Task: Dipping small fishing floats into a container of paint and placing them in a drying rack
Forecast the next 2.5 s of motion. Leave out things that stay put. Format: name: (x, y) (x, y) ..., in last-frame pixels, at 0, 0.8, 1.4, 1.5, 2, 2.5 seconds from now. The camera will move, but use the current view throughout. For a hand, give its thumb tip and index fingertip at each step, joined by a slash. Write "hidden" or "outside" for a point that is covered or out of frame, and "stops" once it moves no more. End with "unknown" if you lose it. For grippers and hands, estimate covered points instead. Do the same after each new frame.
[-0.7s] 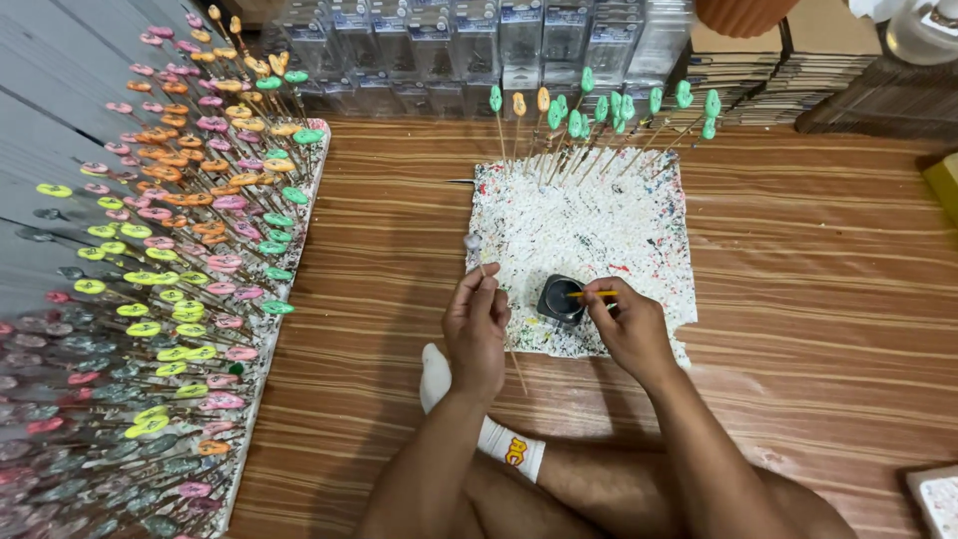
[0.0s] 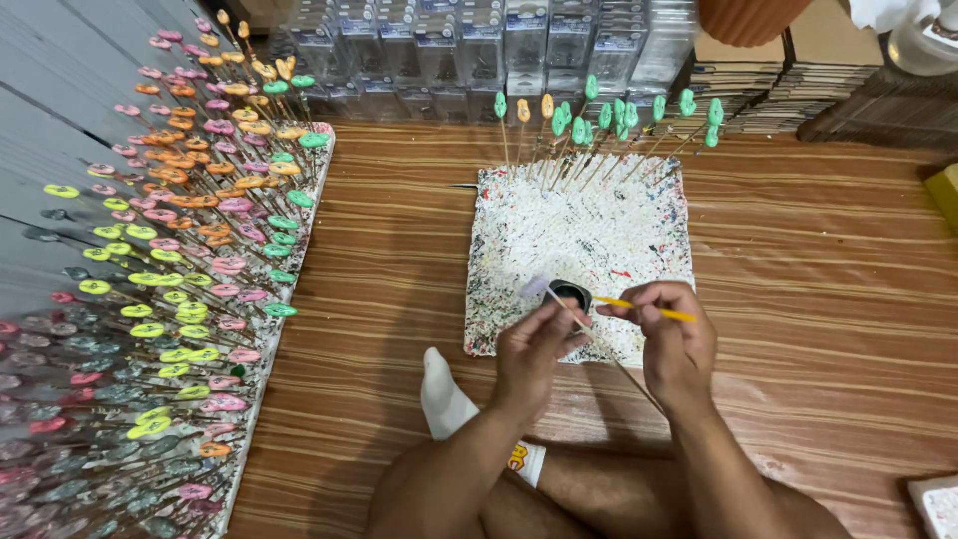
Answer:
yellow paintbrush: (647, 308) (617, 334) (632, 332) (617, 336) (591, 353) (605, 330)
lavender fishing float on a stick: (533, 287) (562, 308) (562, 309) (559, 308) (559, 305) (512, 255)
left hand: (561, 315)/(569, 301) (599, 336)/(607, 335) (599, 337)/(605, 325) (595, 338)/(604, 328) (586, 345)/(596, 334) (542, 304)/(536, 283)
right hand: (652, 304)/(641, 301) (596, 328)/(591, 321) (607, 321)/(603, 316) (599, 331)/(593, 326) (569, 352)/(569, 339) (584, 331)/(576, 325)

